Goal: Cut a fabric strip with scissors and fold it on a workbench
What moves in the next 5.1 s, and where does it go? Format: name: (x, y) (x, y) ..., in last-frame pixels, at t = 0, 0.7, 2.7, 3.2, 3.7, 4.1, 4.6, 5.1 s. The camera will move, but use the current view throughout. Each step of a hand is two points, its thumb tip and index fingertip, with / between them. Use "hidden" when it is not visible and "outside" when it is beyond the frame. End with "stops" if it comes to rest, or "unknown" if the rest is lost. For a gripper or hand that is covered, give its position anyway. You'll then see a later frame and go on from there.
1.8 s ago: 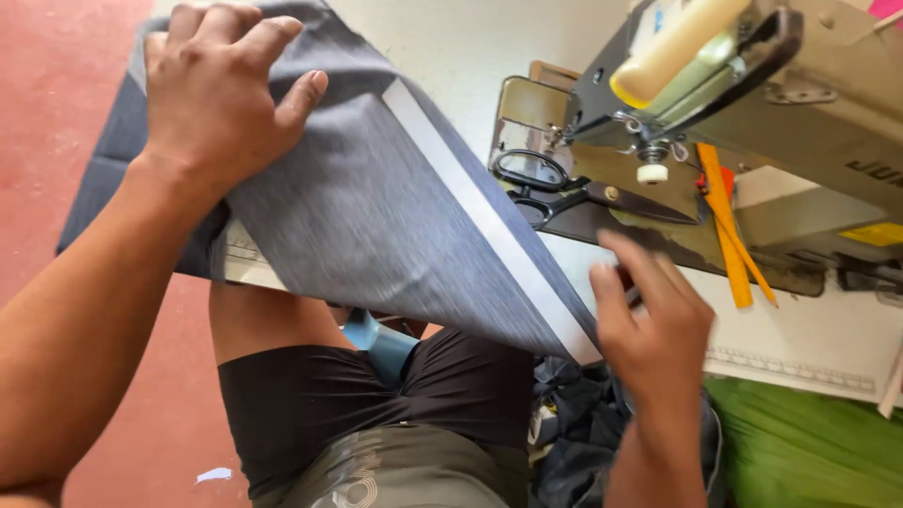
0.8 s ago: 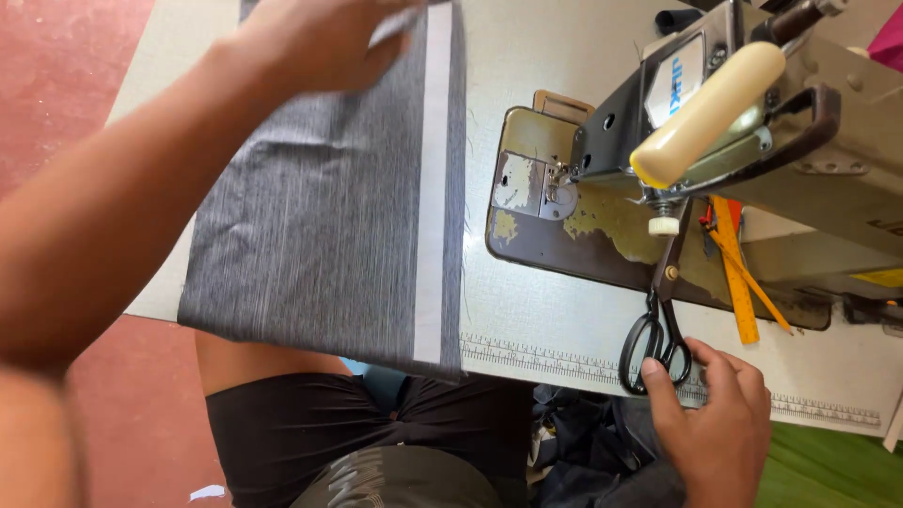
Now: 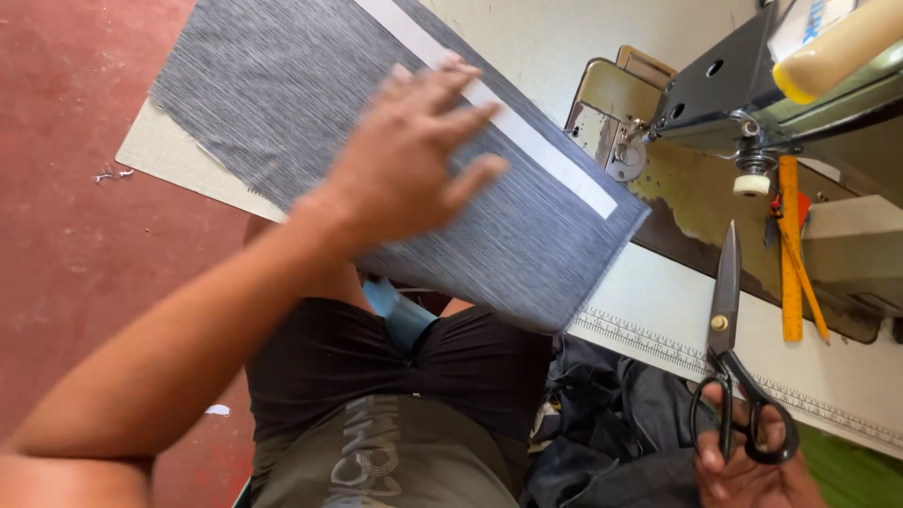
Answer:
gray fabric piece with white strip: (409, 141) (419, 169) (419, 169) (419, 169) (414, 170) (410, 169) (396, 156) (378, 133)
black tailor scissors: (722, 336) (650, 394) (539, 304) (506, 286) (522, 306) (509, 299) (466, 281) (440, 263)
left hand: (507, 168)/(503, 96) (407, 195)/(387, 75) unknown
right hand: (780, 430)/(756, 402) (713, 456)/(676, 435) (597, 368)/(575, 339) (551, 348)/(539, 327) (569, 367)/(554, 358) (554, 357)/(542, 348) (505, 346)/(502, 332) (468, 325)/(478, 321)

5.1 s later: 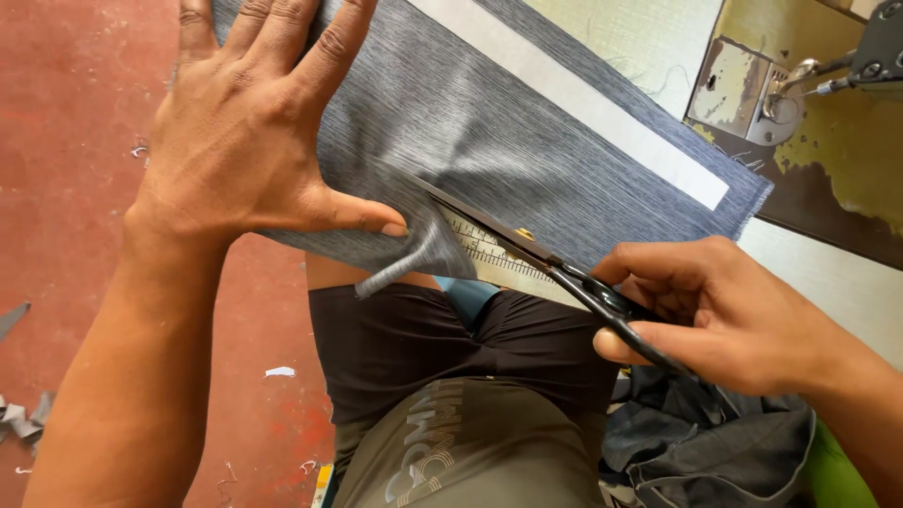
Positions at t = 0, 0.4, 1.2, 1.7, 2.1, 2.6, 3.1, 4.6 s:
gray fabric piece with white strip: (466, 99) (490, 107) (563, 158) (603, 167) stops
black tailor scissors: (550, 261) (590, 255) (678, 297) (643, 290) (605, 277) (564, 263) (531, 255) (353, 220)
left hand: (412, 237)/outside (465, 260)/(432, 15) (482, 285)/(446, 83) (495, 281)/(447, 71) (494, 284)/(440, 53) (497, 289)/(407, 33) (370, 234)/(281, 5) (359, 227)/(248, 20)
right hand: (593, 338)/(601, 330) (655, 331)/(651, 318) (752, 374)/(732, 343) (713, 368)/(712, 351) (672, 356)/(677, 335) (619, 349)/(634, 326) (589, 342)/(599, 324) (311, 290)/(345, 319)

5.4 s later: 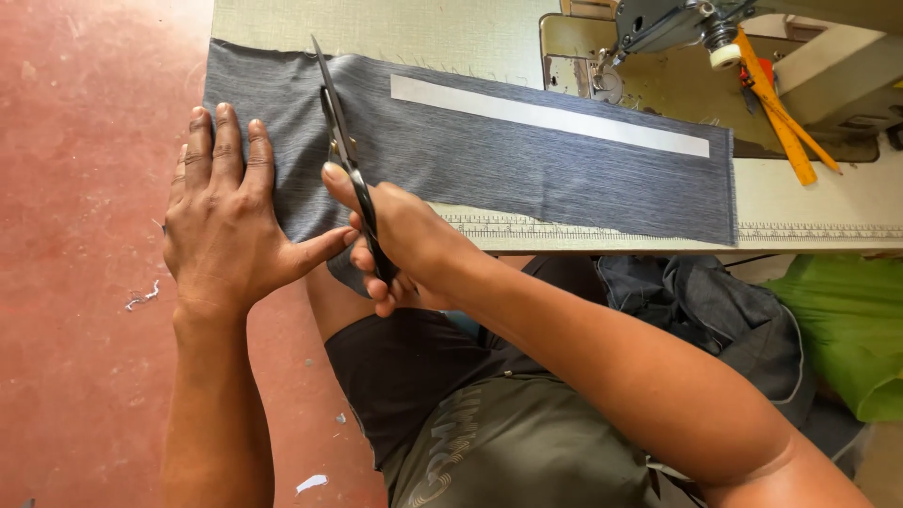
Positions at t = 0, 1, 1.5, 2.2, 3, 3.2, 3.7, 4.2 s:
gray fabric piece with white strip: (522, 152) (522, 152) (522, 152) (522, 152) (481, 150) (402, 149) (414, 104) (403, 70)
black tailor scissors: (348, 162) (660, 282) (787, 124) (783, 135) (783, 135) (783, 135) (774, 151) (741, 194)
gray fabric offcut: (268, 127) (229, 347) (686, 381) (546, 355) hidden hidden hidden hidden
left hand: (354, 228)/(256, 121) (186, 366)/(157, 349) (871, 472)/(797, 484) (542, 399)/(527, 394) (521, 180)/(498, 117) (445, 128)/(380, 90) (493, 97)/(447, 47) (509, 155)/(467, 82)
right hand: (328, 165)/(348, 225) (729, 352)/(709, 332) (794, 183)/(820, 149) (630, 419)/(580, 306) (859, 326)/(864, 295) (841, 218)/(853, 186) (780, 221)/(793, 195) (781, 270)/(774, 240)

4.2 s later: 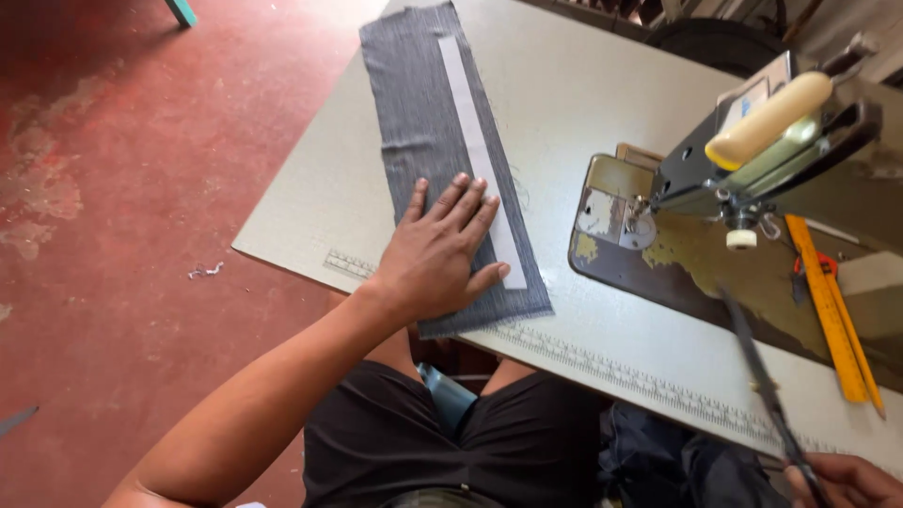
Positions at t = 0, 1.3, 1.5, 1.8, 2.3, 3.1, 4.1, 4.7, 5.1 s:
gray fabric piece with white strip: (444, 169) (493, 286) (493, 286) (493, 286) (493, 286) (458, 301) (459, 317) (467, 337) (466, 339)
black tailor scissors: (766, 392) (577, 425) (580, 431) (584, 438) (572, 417) (552, 449) (561, 479) (554, 462) (561, 475)
left hand: (510, 267)/(496, 194) (512, 315)/(495, 237) (512, 315)/(497, 239) (512, 317)/(495, 244) (515, 331)/(495, 254) (469, 372)/(478, 354) (519, 369)/(502, 375) (516, 370)/(519, 370) (514, 368)/(517, 363)
right hand: (798, 499)/(799, 461) outside/(592, 504) outside outside outside/(594, 497) outside outside outside outside

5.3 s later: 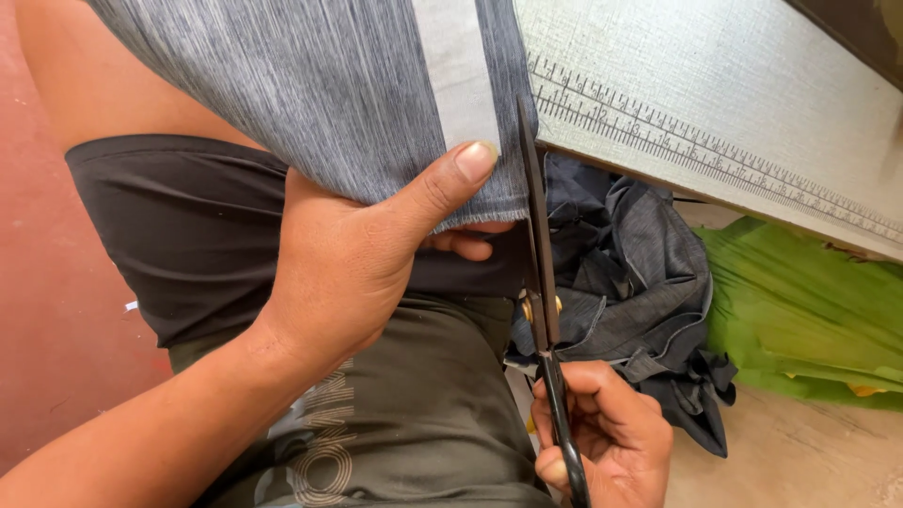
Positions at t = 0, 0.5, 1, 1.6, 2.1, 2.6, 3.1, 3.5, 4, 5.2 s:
gray fabric piece with white strip: (353, 71) (337, 58) (338, 41) (329, 48) (325, 43) (324, 47) (325, 37) (321, 19) (324, 1) outside
black tailor scissors: (543, 310) (540, 299) (540, 310) (539, 297) (548, 311) (544, 306) (541, 297) (550, 300) (546, 299) (543, 287)
left hand: (482, 156)/(474, 157) (482, 179)/(459, 169) (486, 183)/(461, 180) (482, 211)/(443, 151) (484, 220)/(450, 169) (488, 224)/(462, 186) (486, 238)/(466, 199) (492, 246)/(470, 185) (492, 247)/(469, 187) (490, 250)/(489, 189)
right hand: (536, 447)/(540, 396) (535, 448)/(536, 390) (529, 447)/(539, 404) (526, 439)/(536, 395) (544, 464)/(542, 405) (528, 442)/(542, 410) (518, 435)/(540, 402) (563, 467)/(550, 403) (528, 440)/(547, 413) (537, 428)/(547, 404)

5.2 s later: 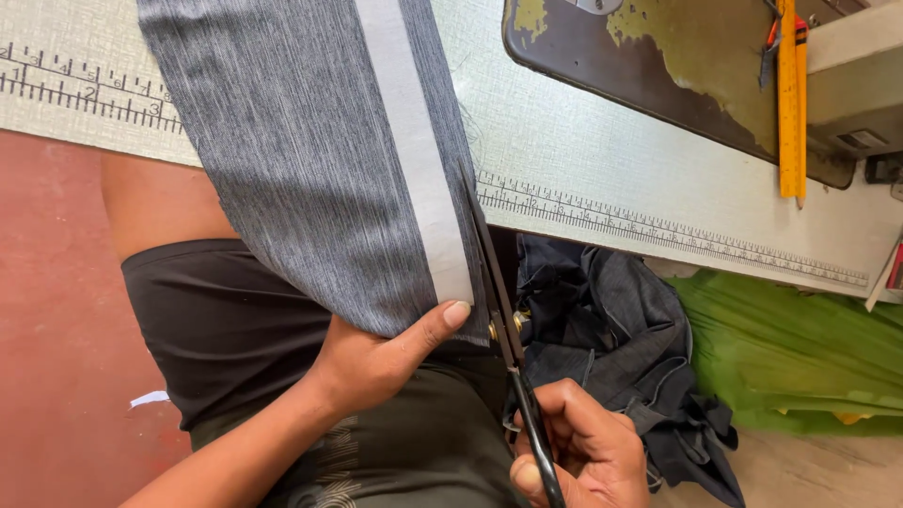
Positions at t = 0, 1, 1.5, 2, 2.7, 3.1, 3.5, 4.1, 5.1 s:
gray fabric piece with white strip: (325, 134) (328, 135) (329, 135) (331, 134) (330, 141) (329, 136) (332, 97) (325, 71) (327, 79)
black tailor scissors: (506, 336) (507, 330) (503, 320) (503, 311) (494, 289) (491, 284) (489, 261) (488, 256) (492, 220)
left hand: (457, 308)/(454, 263) (456, 324)/(451, 280) (458, 333)/(462, 291) (458, 341)/(459, 300) (458, 347)/(456, 303) (455, 346)/(455, 311) (458, 355)/(452, 313) (460, 356)/(456, 323) (459, 367)/(456, 319)
right hand: (512, 455)/(520, 436) (522, 454)/(523, 422) (505, 436)/(516, 414) (498, 430)/(522, 410) (497, 406)/(514, 391) (494, 404)/(501, 386) (490, 374)/(503, 371) (490, 355)/(506, 368) (491, 309)/(523, 329)

